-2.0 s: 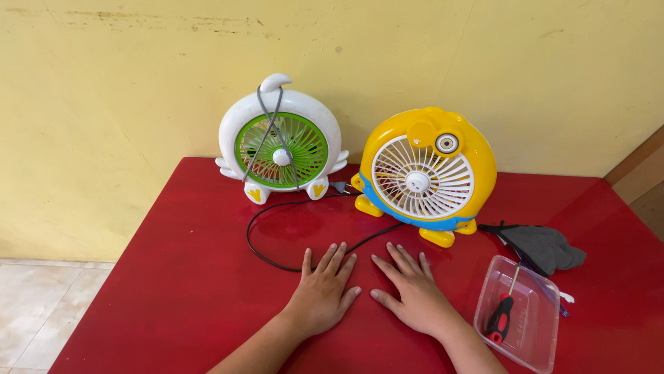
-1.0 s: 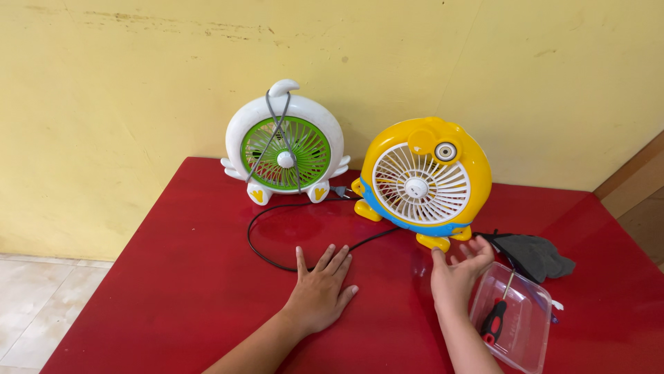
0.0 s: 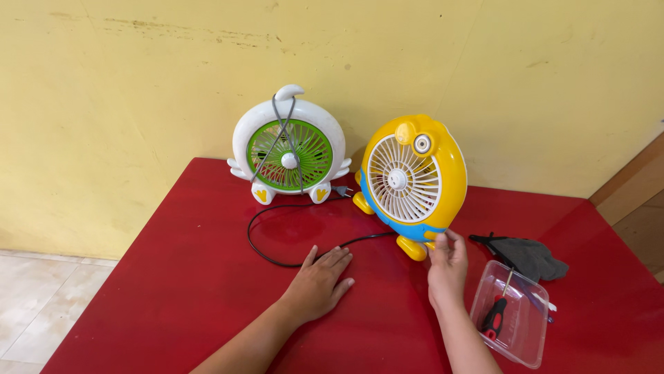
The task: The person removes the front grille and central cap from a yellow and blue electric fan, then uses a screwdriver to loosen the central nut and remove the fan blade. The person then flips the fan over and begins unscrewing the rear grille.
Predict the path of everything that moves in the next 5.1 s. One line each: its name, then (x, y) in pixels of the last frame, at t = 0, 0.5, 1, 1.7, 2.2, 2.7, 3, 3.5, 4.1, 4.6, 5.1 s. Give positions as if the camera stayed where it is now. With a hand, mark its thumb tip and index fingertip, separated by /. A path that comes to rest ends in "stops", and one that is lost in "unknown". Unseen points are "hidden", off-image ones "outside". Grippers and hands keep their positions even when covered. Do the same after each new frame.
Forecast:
yellow and blue electric fan: (411, 181) (409, 186) (412, 188) (384, 215) (362, 237) (361, 253) (365, 260) (362, 253) stops
small white central cap: (396, 179) (392, 186) (400, 184) (389, 196) (365, 213) (364, 232) (366, 236) (365, 229) stops
round white front grille: (403, 180) (398, 186) (405, 184) (389, 200) (365, 219) (365, 238) stops
left hand: (351, 282)/(349, 255) (338, 268)/(331, 242) (337, 267)/(331, 242) (304, 236)/(304, 232) (287, 218)/(303, 205) (304, 228)/(301, 206) (334, 237)/(331, 209) (352, 229)/(362, 207) stops
right hand: (442, 235)/(440, 229) (428, 237)/(440, 225) (439, 236)/(444, 229) (446, 242)/(427, 247) (430, 250)/(413, 256) (428, 247)/(432, 251) (376, 237)/(383, 206) (355, 233)/(369, 219) (358, 236)/(365, 220) (359, 236)/(361, 217) (360, 236)/(366, 213)

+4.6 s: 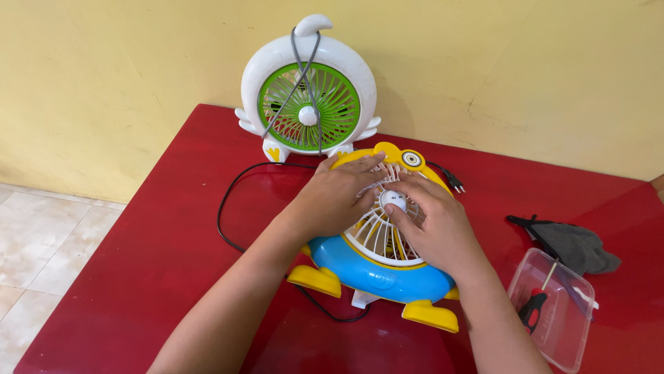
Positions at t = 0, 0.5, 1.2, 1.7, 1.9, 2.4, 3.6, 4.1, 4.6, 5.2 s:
right hand: (386, 208)/(389, 185) (387, 209)/(395, 181) (392, 196)/(404, 170) (386, 205)/(412, 193) (387, 205)/(409, 195) (400, 206)/(387, 187) (405, 204)/(387, 184) (413, 192)/(412, 177) (401, 208)/(394, 187) (411, 199)/(400, 177)

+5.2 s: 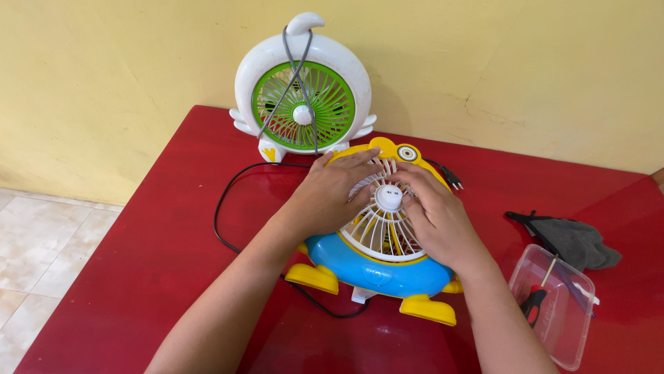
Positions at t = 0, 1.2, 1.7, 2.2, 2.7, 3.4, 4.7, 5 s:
right hand: (406, 197)/(394, 176) (387, 203)/(406, 189) (406, 205)/(391, 181) (388, 206)/(401, 192) (402, 210)/(384, 175) (403, 207)/(386, 181) (385, 202)/(405, 186) (390, 208)/(393, 180)

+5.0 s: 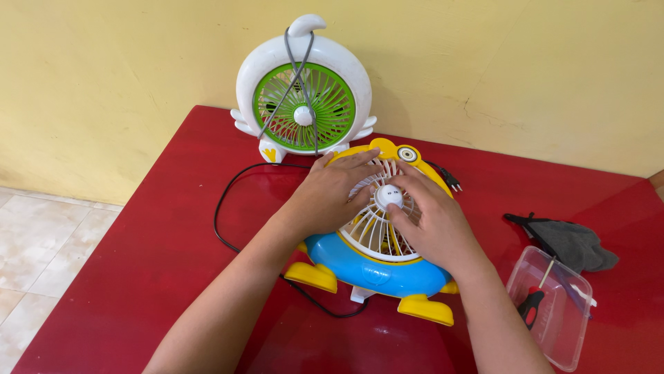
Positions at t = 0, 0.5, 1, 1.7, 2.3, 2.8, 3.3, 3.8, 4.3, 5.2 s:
right hand: (390, 209)/(393, 181) (402, 208)/(383, 181) (385, 204)/(405, 197) (404, 201)/(386, 181) (398, 196)/(387, 181) (397, 193)/(400, 172) (402, 202)/(387, 181) (393, 205)/(394, 180) (403, 201)/(390, 170) (387, 202)/(398, 176)

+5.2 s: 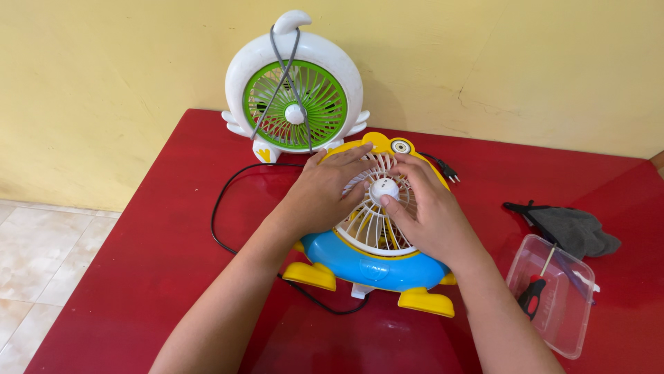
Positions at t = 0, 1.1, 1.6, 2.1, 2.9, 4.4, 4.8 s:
small white central cap: (385, 191) (386, 190) (383, 193) (413, 203) (555, 299) hidden hidden
left hand: (362, 190)/(372, 166) (363, 190)/(373, 166) (361, 193)/(373, 166) (367, 196)/(377, 168) (372, 198)/(374, 179) (377, 214)/(385, 200) (381, 213)/(387, 197)
right hand: (383, 198)/(393, 171) (384, 202)/(388, 161) (395, 210)/(376, 183) (396, 203)/(407, 176) (542, 298)/(553, 276) (409, 238)/(417, 232) (419, 237)/(404, 202)

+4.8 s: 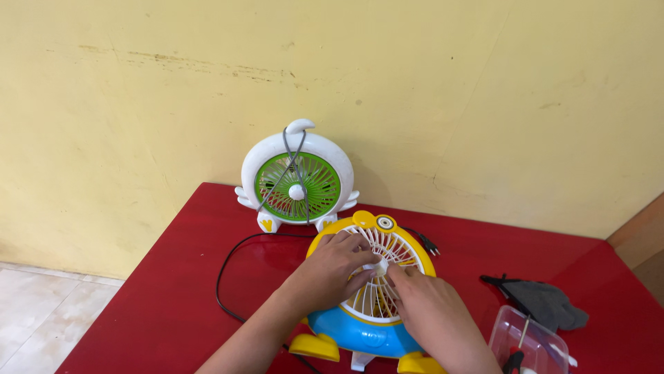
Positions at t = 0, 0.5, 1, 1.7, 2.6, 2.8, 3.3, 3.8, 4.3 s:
round white front grille: (379, 273) (379, 274) (380, 271) (377, 272) (376, 268) (375, 267) (377, 260) (378, 262) (408, 258)
left hand: (372, 277)/(376, 263) (366, 278)/(376, 264) (368, 276)/(377, 261) (371, 278)/(378, 255) (366, 329)/(373, 257) (366, 319)/(369, 267) (378, 309)/(377, 274) (380, 306)/(382, 275) (380, 276)/(385, 236)
right hand: (405, 301)/(391, 268) (396, 297)/(380, 266) (405, 299)/(377, 269) (402, 301)/(378, 261) (400, 294)/(377, 255) (395, 293)/(376, 255) (407, 288)/(382, 250) (400, 277)/(386, 258) (447, 269)/(437, 245)

